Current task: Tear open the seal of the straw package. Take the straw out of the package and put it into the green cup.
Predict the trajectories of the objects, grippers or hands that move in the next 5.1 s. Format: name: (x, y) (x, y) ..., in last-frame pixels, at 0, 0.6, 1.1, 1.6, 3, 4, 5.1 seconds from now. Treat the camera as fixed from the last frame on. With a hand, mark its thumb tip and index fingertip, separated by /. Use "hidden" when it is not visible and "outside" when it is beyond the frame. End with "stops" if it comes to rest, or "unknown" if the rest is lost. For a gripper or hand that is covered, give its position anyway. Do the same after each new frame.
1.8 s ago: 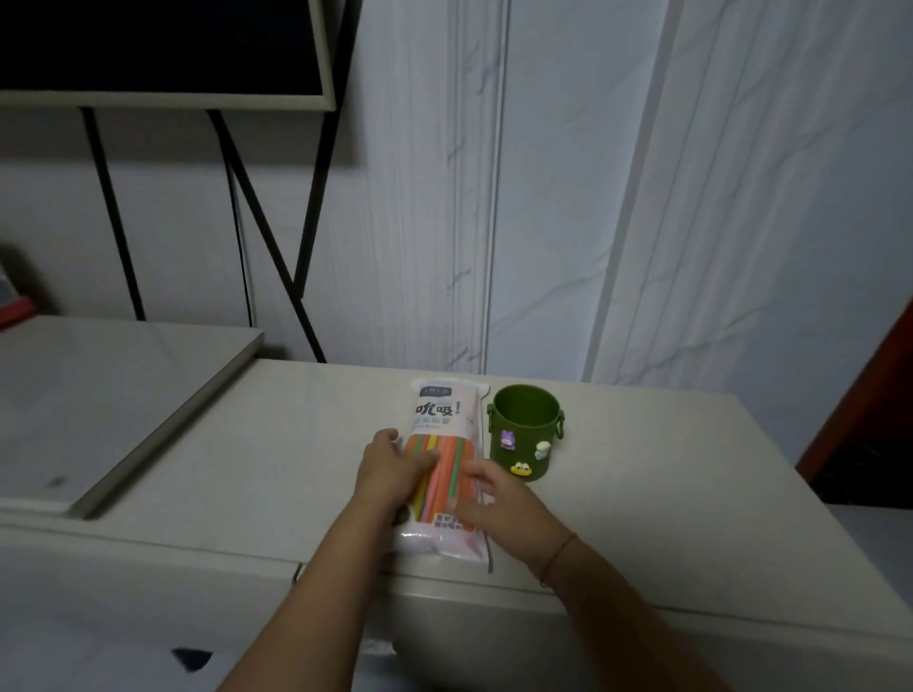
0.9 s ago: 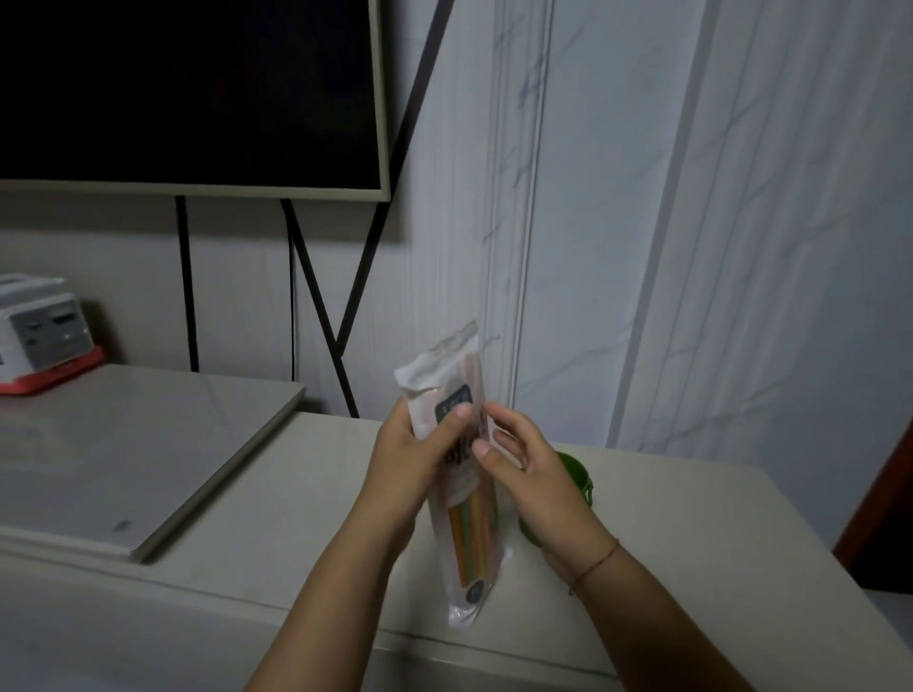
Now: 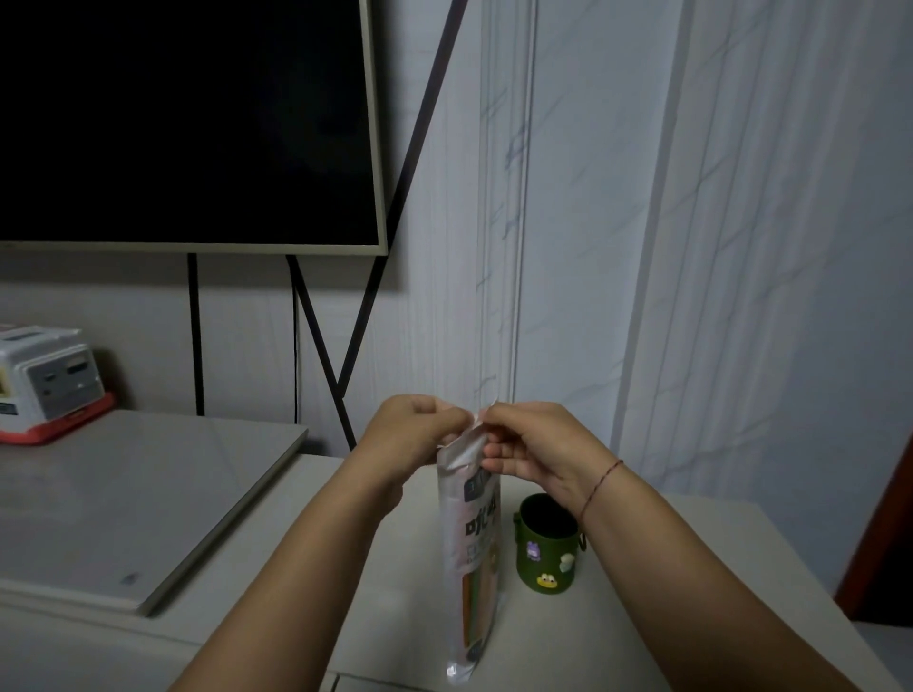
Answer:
white and clear straw package: (469, 549) (469, 554) (480, 534) (480, 535) (487, 487) (431, 491) (429, 439)
left hand: (468, 416)/(469, 431) (465, 427)/(465, 437) (429, 398)/(429, 409) (466, 407)/(464, 416) (486, 491)/(504, 487) (484, 484)/(485, 472) (529, 505)/(513, 468)
right hand: (475, 414)/(478, 421) (478, 425)/(473, 438) (527, 419)/(527, 429) (528, 467)/(520, 380) (527, 467)/(533, 453) (551, 491)/(525, 485) (537, 483)/(507, 479)

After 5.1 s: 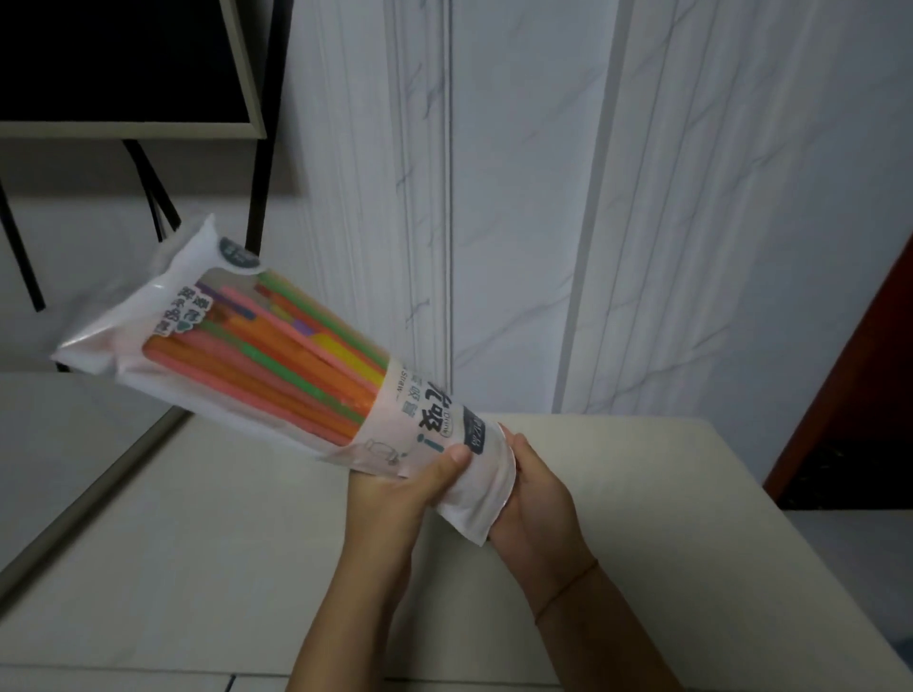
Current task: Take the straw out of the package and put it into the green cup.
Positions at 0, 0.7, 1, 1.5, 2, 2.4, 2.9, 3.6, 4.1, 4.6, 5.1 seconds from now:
white and clear straw package: (321, 382) (306, 453) (285, 469) (271, 473) (282, 476) (233, 488) (212, 492) (255, 482) (250, 483) (230, 476) (250, 465)
bunch of orange and yellow straws: hidden hidden (390, 432) (452, 432) (485, 433) (554, 422) (626, 437) (564, 445) stops
bunch of green and red straws: hidden hidden hidden hidden (377, 450) (389, 439) (368, 438) (418, 450) (424, 456) (422, 460) (383, 471)
left hand: (460, 455)/(439, 410) (400, 448)/(384, 419) (377, 447)/(359, 427) (361, 451)/(342, 431) (372, 456)/(351, 433) (323, 452)/(304, 436) (307, 452)/(290, 435) (355, 455)/(338, 441) (357, 461)/(344, 444) (352, 464)/(335, 441) (381, 485)/(362, 441)
right hand: (469, 426)/(435, 423) (489, 442)/(480, 437) (529, 427)/(519, 426) (539, 417)/(530, 416) (519, 417)/(506, 417) (595, 403)/(583, 403) (651, 410)/(641, 413) (544, 456)/(533, 466) (541, 482)/(528, 488) (550, 451)/(500, 476) (467, 484)/(458, 490)

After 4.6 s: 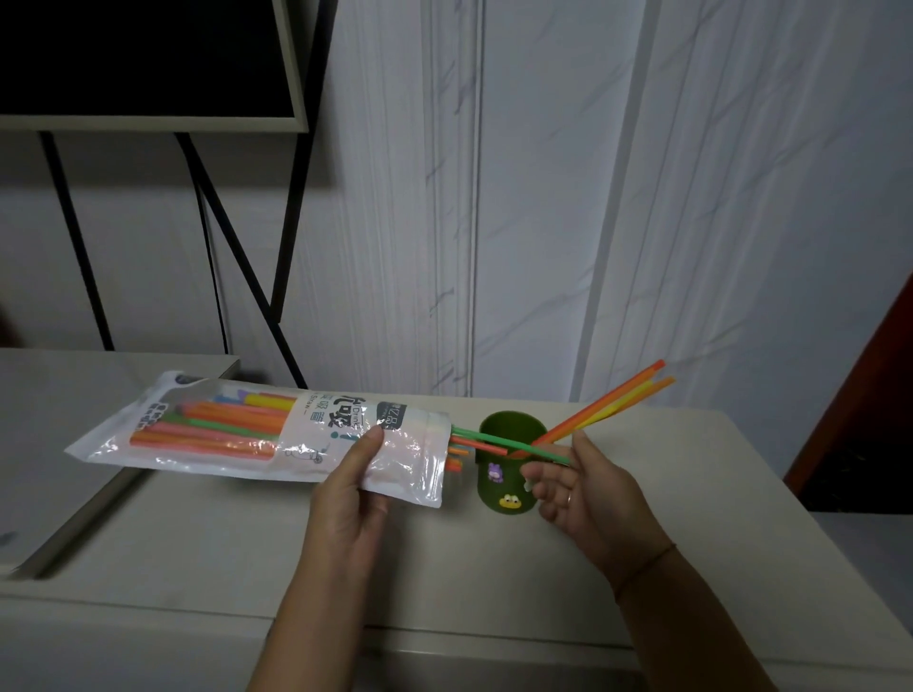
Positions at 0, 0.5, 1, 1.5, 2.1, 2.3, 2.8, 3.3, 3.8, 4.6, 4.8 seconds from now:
white and clear straw package: (278, 435) (298, 424) (324, 473) (290, 481) (310, 478) (281, 485) (288, 488) (310, 478) (330, 467) (319, 472) (317, 476)
bunch of green and red straws: (449, 432) (416, 443) (454, 455) (493, 434) (528, 435) (582, 426) (659, 421) (581, 398) (563, 385) stops
bunch of yellow, blue, green and red straws: hidden hidden hidden hidden hidden hidden hidden hidden hidden (422, 460) (442, 450)
left hand: (387, 430)/(371, 410) (416, 447)/(396, 410) (410, 447)/(398, 422) (374, 441)/(363, 435) (398, 446)/(384, 433) (372, 446)/(354, 438) (378, 445)/(358, 444) (398, 445)/(384, 435) (422, 445)/(402, 431) (415, 441)/(393, 424) (410, 441)/(389, 430)
right hand: (571, 427)/(523, 449) (493, 453)/(484, 457) (520, 431)/(517, 431) (593, 410)/(589, 413) (537, 418)/(528, 412) (600, 398)/(595, 408) (663, 391)/(658, 395) (563, 398)/(563, 401) (560, 418)/(566, 405) (535, 445)/(529, 444) (551, 426)/(542, 427)

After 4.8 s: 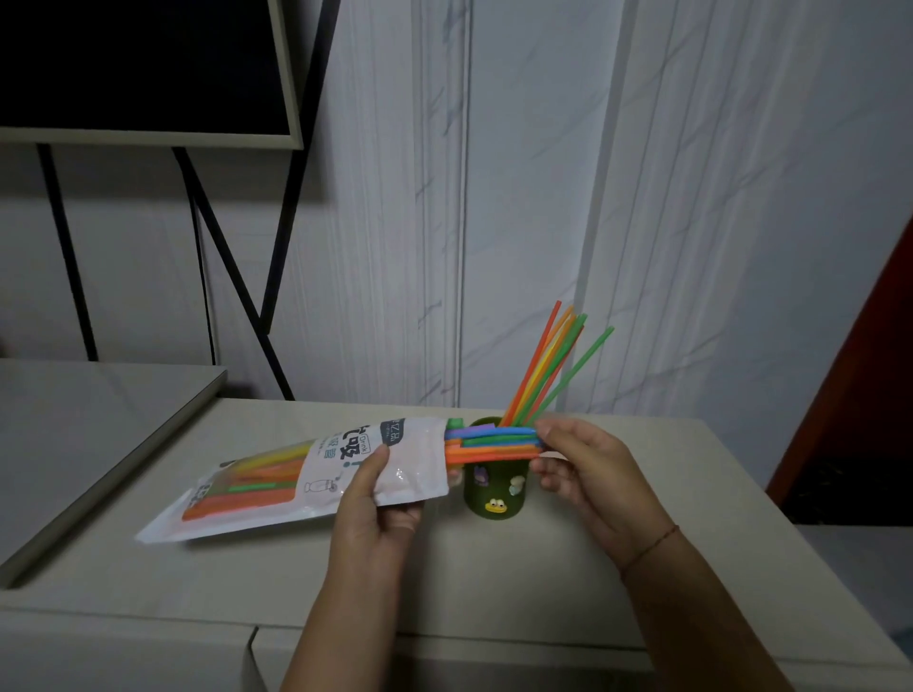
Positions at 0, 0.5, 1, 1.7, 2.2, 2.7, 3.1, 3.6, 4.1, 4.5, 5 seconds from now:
white and clear straw package: (304, 477) (300, 481) (297, 485) (293, 486) (298, 484) (270, 493) (260, 490) (284, 479) (291, 477) (291, 468) (293, 458)
bunch of yellow, blue, green and red straws: (428, 449) (452, 449) (473, 443) (465, 441) (519, 433) (590, 421) (617, 409) (582, 397) (571, 396) stops
left hand: (397, 443)/(377, 432) (389, 442)/(375, 436) (386, 446)/(369, 445) (381, 445)/(366, 435) (388, 443)/(368, 443) (359, 447)/(341, 444) (353, 445)/(334, 445) (377, 443)/(354, 439) (385, 446)/(361, 440) (394, 446)/(370, 439) (399, 446)/(383, 434)
right hand: (535, 426)/(526, 427) (526, 425)/(523, 427) (530, 412)/(524, 422) (514, 421)/(507, 414) (496, 421)/(489, 420) (571, 404)/(565, 406) (585, 399)/(581, 400) (562, 400)/(561, 404) (545, 418)/(540, 419) (535, 426)/(522, 449) (460, 457)/(457, 450)

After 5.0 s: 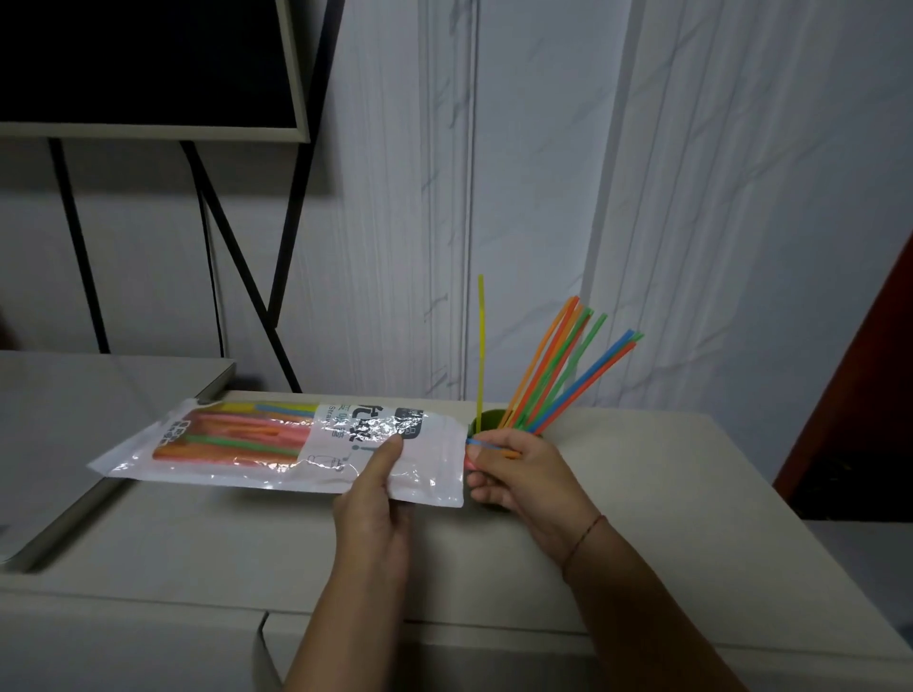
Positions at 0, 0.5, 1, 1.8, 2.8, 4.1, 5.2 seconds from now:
white and clear straw package: (302, 448) (303, 470) (302, 479) (279, 479) (265, 485) (280, 479) (299, 472)
bunch of pink and orange straws: (385, 447) (409, 451) (436, 447) (518, 423) (608, 408) (601, 391) (573, 400)
left hand: (407, 437)/(390, 425) (395, 437)/(376, 425) (389, 439)/(374, 429) (370, 435)/(352, 435) (353, 437)/(334, 445) (367, 440)/(347, 443) (392, 442)/(371, 442)
right hand: (467, 448)/(464, 441) (496, 435)/(490, 418) (510, 427)/(504, 421) (540, 403)/(533, 404) (606, 391)/(603, 393) (574, 391)/(570, 396) (536, 417)/(540, 416)

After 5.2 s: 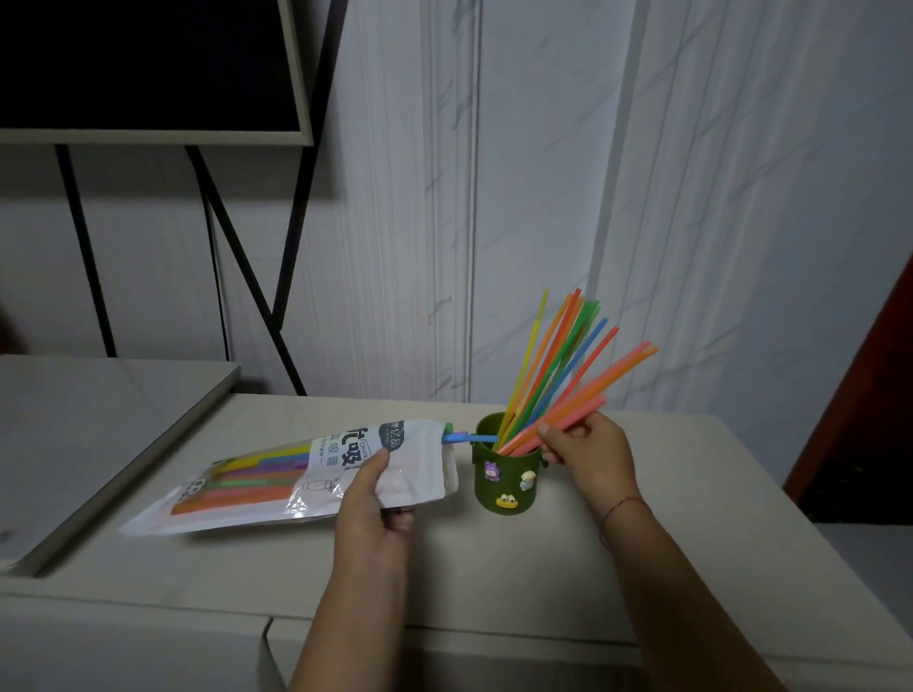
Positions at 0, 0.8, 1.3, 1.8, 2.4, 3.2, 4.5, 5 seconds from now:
white and clear straw package: (302, 477) (310, 420) (299, 466) (290, 477) (315, 471) (291, 481) (309, 472) (317, 470)
bunch of green, purple and blue straws: hidden (396, 431) (392, 450) (444, 443) (497, 432) (632, 410) (559, 399) (541, 393)
left hand: (395, 446)/(374, 446) (425, 432)/(396, 413) (399, 439)/(377, 427) (381, 444)/(361, 432) (408, 446)/(387, 436) (381, 441)/(362, 437) (400, 442)/(380, 438) (408, 442)/(386, 436)
right hand: (541, 421)/(545, 420) (500, 431)/(467, 434) (490, 436)/(482, 432) (552, 424)/(542, 421) (486, 424)/(480, 414) (615, 392)/(612, 395) (546, 404)/(542, 408) (546, 411)/(560, 404)

